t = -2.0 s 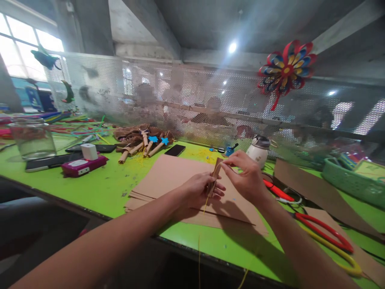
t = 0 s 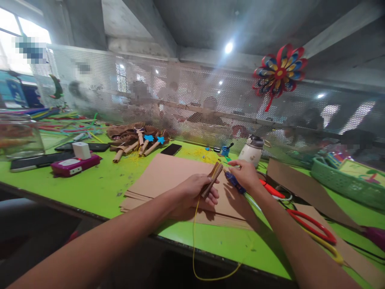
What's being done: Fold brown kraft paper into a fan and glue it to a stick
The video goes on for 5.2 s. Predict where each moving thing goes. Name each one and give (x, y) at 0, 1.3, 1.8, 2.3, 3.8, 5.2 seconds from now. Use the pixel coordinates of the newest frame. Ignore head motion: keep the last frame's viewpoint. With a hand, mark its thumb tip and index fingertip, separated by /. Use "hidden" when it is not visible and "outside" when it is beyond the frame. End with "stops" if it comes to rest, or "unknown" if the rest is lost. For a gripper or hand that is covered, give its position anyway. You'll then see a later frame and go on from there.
folded brown kraft paper fan: (212, 179) (196, 164) (212, 175) (210, 174) (203, 167) (201, 170)
thin yellow string: (194, 237) (185, 204) (186, 237) (187, 236) (194, 212) (189, 206)
left hand: (214, 180)/(220, 185) (197, 164)/(203, 166) (213, 175)/(218, 182) (209, 172)/(217, 181) (205, 167)/(211, 171) (203, 169)/(209, 172)
right hand: (230, 167)/(227, 166) (186, 225)/(186, 235) (226, 161)/(223, 157) (228, 173)/(218, 169) (227, 166)/(227, 172) (204, 189)/(199, 191)

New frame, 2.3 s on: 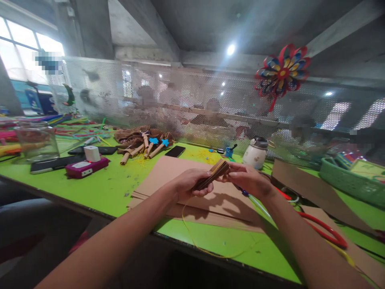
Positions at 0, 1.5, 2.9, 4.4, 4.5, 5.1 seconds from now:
folded brown kraft paper fan: (212, 175) (206, 168) (204, 171) (211, 174) (211, 173) (212, 177)
thin yellow string: (191, 235) (198, 212) (193, 206) (194, 209) (195, 209) (197, 206)
left hand: (212, 173)/(220, 182) (208, 168)/(214, 172) (206, 171)/(212, 173) (214, 177)/(214, 185) (213, 177)/(212, 184) (215, 180)/(215, 188)
right hand: (231, 174)/(221, 170) (230, 167)/(230, 173) (207, 189)/(203, 192) (222, 166)/(221, 170) stops

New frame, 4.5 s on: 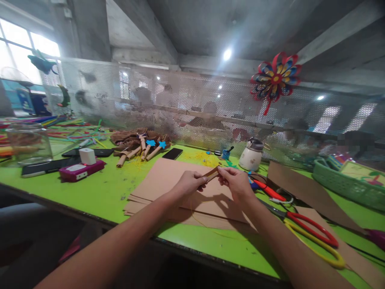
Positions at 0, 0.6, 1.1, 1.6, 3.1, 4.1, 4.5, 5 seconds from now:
folded brown kraft paper fan: (208, 176) (209, 179) (210, 184) (212, 182) (212, 182) (197, 168) (198, 170) (200, 173)
thin yellow string: (192, 212) (194, 209) (197, 211) (197, 212) stops
blue hot glue gun: (253, 185) (253, 185) (253, 185) (253, 185) (253, 185) (253, 185) (238, 186) (244, 172)
left hand: (210, 179)/(209, 187) (212, 183)/(212, 190) (213, 188)/(214, 193) (215, 187)/(215, 193) (214, 186)/(214, 192) (200, 170)/(202, 174) (200, 172)/(202, 176) (204, 176)/(204, 180)

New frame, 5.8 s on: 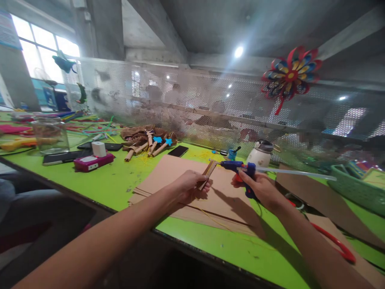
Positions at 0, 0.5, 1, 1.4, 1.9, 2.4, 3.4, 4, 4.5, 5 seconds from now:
right hand: (240, 172)/(236, 181) (241, 171)/(237, 180) (240, 172)/(238, 183) (241, 171)/(240, 184) (241, 171)/(243, 186) (243, 170)/(244, 184) (244, 169)/(245, 184) (241, 171)/(245, 186) (242, 170)/(245, 184) (244, 170)/(244, 183)

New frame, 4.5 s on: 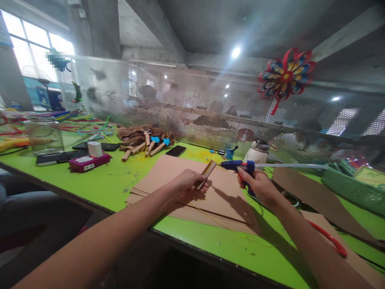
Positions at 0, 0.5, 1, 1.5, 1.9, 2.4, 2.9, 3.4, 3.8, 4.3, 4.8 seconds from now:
right hand: (238, 169)/(241, 183) (240, 169)/(241, 182) (238, 171)/(239, 184) (240, 169)/(240, 182) (236, 173)/(238, 188) (238, 171)/(240, 186) (237, 172)/(241, 188) (236, 175)/(239, 191) (237, 172)/(241, 187) (239, 173)/(242, 188) (235, 176)/(236, 189)

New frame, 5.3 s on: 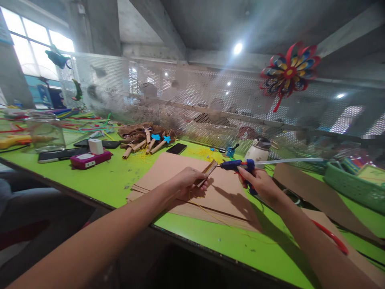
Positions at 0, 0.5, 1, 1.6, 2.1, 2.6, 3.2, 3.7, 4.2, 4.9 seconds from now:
blue hot glue gun: (241, 166) (239, 167) (237, 169) (242, 164) (243, 164) (243, 164) (236, 170) stops
right hand: (239, 169)/(241, 184) (238, 171)/(240, 185) (236, 173)/(238, 186) (241, 168)/(241, 180) (240, 168)/(241, 180) (240, 167)/(241, 180) (235, 174)/(236, 188) stops

